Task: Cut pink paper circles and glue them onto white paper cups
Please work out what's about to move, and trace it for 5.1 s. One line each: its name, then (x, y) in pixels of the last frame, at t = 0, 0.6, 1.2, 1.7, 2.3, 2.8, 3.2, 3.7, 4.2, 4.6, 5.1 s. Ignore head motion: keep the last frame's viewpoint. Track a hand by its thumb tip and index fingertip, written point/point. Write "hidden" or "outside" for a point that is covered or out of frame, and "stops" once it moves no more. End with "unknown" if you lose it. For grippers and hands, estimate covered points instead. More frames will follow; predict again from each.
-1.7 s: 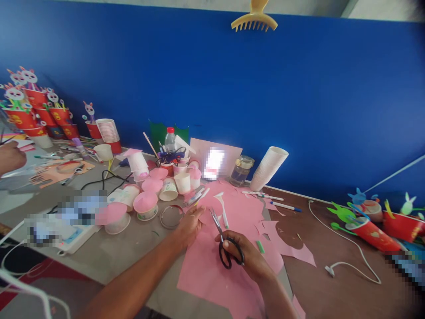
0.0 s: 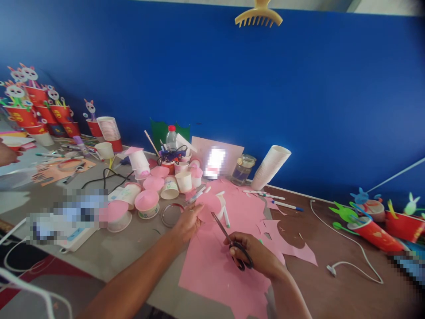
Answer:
left hand: (207, 202)/(209, 202) (209, 205)/(209, 207) (210, 205)/(213, 208) (210, 207)/(213, 212) (210, 207)/(213, 212) (211, 207)/(214, 211) (210, 207)/(214, 211) (211, 207)/(213, 211) (209, 205)/(212, 205) stops
right hand: (227, 250)/(227, 248) (225, 248)/(224, 245) (219, 248)/(218, 242) (219, 247)/(219, 244) (219, 245)/(221, 244) (219, 245)/(221, 244) (219, 245)/(221, 245) (219, 244)/(222, 246) (224, 250)/(224, 247) (225, 256)/(225, 253) (223, 252)/(223, 248)

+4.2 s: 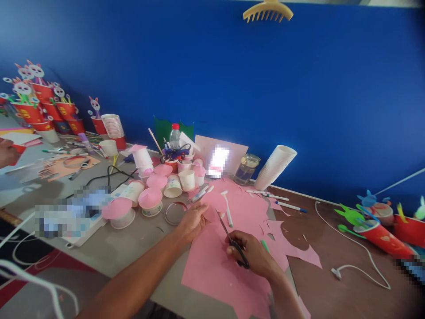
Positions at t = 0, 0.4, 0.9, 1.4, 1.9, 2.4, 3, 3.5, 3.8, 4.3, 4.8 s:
black-handled scissors: (231, 242) (231, 244) (231, 243) (230, 241) (229, 239) (228, 238) (233, 241) (247, 224) (250, 224) (250, 218) (247, 218)
pink paper circle with slits: (214, 207) (212, 207) (213, 207) (215, 211) (219, 216) (219, 216) (212, 206) (215, 208) (221, 215) (226, 225) (229, 219)
left hand: (213, 204)/(215, 204) (211, 202)/(214, 204) (212, 204)/(215, 203) (214, 206)/(217, 208) (218, 210)/(220, 213) (219, 211)/(223, 215) (211, 203)/(212, 203) (213, 204)/(214, 202) (219, 212)/(221, 209) (225, 219)/(223, 223) (227, 222)/(225, 225)
right hand: (227, 249)/(227, 247) (228, 256)/(228, 252) (226, 252)/(227, 248) (225, 250)/(226, 246) (222, 246)/(224, 243) (221, 244)/(224, 242) (230, 250)/(228, 245) (244, 226)/(252, 215) (252, 229)/(254, 216) (250, 229)/(253, 210) (245, 230)/(245, 212)

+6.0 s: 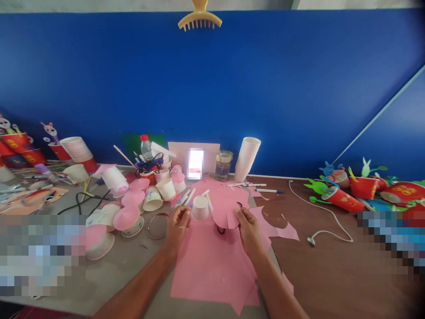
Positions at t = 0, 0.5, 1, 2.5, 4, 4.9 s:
pink paper circle with slits: (226, 213) (219, 220) (210, 226) (213, 221) (210, 238) (204, 236)
left hand: (190, 209)/(191, 210) (204, 232)/(210, 215) (206, 238)/(213, 230) (206, 237)/(203, 208) (213, 242)/(211, 247) (210, 235)/(210, 216)
right hand: (237, 209)/(236, 217) (229, 213)/(228, 217) (220, 222)/(216, 222) (220, 221)/(219, 212) (230, 217)/(228, 211) (239, 205)/(242, 201)

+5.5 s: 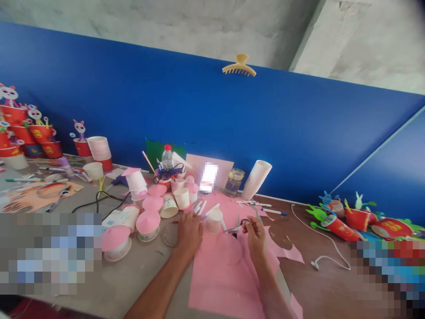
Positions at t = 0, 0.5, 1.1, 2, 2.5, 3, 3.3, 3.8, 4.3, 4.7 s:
light blue and white glue tube: (197, 207) (196, 207) (231, 232) (234, 233) (234, 234) (235, 234) (233, 235) (233, 236) (236, 235) (236, 239)
left hand: (200, 222)/(203, 220) (191, 214)/(194, 213) (229, 243)/(226, 239) (228, 237)/(231, 254) (232, 241)/(229, 252) (230, 240)/(232, 248) (235, 242)/(230, 251) (225, 241)/(228, 256) (236, 243)/(231, 252) (241, 251)/(234, 266)
right hand: (247, 220)/(248, 218) (247, 220)/(247, 218) (235, 229)/(233, 228) (240, 226)/(238, 229) (240, 225)/(239, 230) (240, 225)/(238, 232) (238, 226)/(236, 232) (239, 227)/(236, 232) (240, 227)/(234, 228) (227, 234)/(226, 244)

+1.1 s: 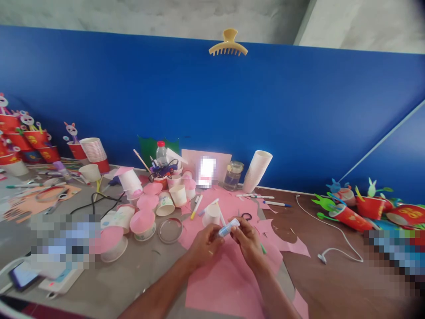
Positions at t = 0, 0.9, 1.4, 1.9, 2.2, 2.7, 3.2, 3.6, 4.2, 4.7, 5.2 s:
light blue and white glue tube: (228, 228) (231, 229) (231, 230) (232, 230) (230, 230) (229, 232) (232, 231) (232, 236) (270, 227) (241, 227) (227, 232)
left hand: (225, 239)/(223, 236) (223, 234)/(228, 251) (228, 238)/(226, 249) (226, 237)/(229, 245) (231, 239)/(227, 248) (220, 239)/(224, 254) (231, 240)/(228, 249) (237, 249)/(231, 263) (233, 301)/outside (225, 240)/(224, 235) (230, 240)/(226, 233)
right hand: (231, 225)/(229, 224) (236, 222)/(235, 225) (237, 221)/(236, 225) (236, 221)/(235, 227) (235, 222)/(233, 228) (235, 223)/(232, 228) (236, 223)/(231, 224) (222, 231)/(222, 242) (270, 213)/(266, 228) (251, 215)/(234, 224) (230, 227)/(218, 224)

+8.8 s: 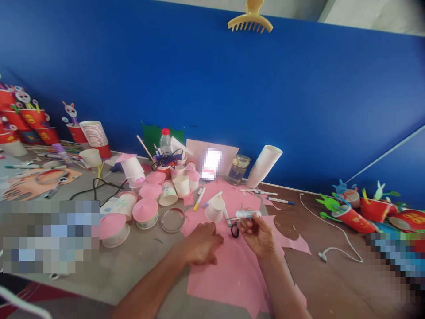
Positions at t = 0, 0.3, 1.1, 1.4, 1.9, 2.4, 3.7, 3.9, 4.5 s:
pink paper circle with slits: (227, 243) (227, 243) (227, 243) (227, 243) (227, 243) (222, 250) (222, 244) stops
light blue and white glue tube: (247, 214) (244, 222) (239, 241) (239, 241) (239, 242) (237, 240) (236, 242) (235, 244) (234, 246)
left hand: (217, 267)/(222, 247) (224, 258)/(222, 246) (217, 256)/(219, 245) (217, 257)/(218, 245) (221, 250)/(226, 246) stops
right hand: (253, 213)/(251, 219) (251, 213)/(245, 218) (230, 229)/(228, 243) (229, 229)/(227, 243) (230, 231)/(227, 242) (230, 228)/(227, 240) (231, 242)/(233, 242) (231, 243)/(232, 244) (229, 249)/(229, 250)

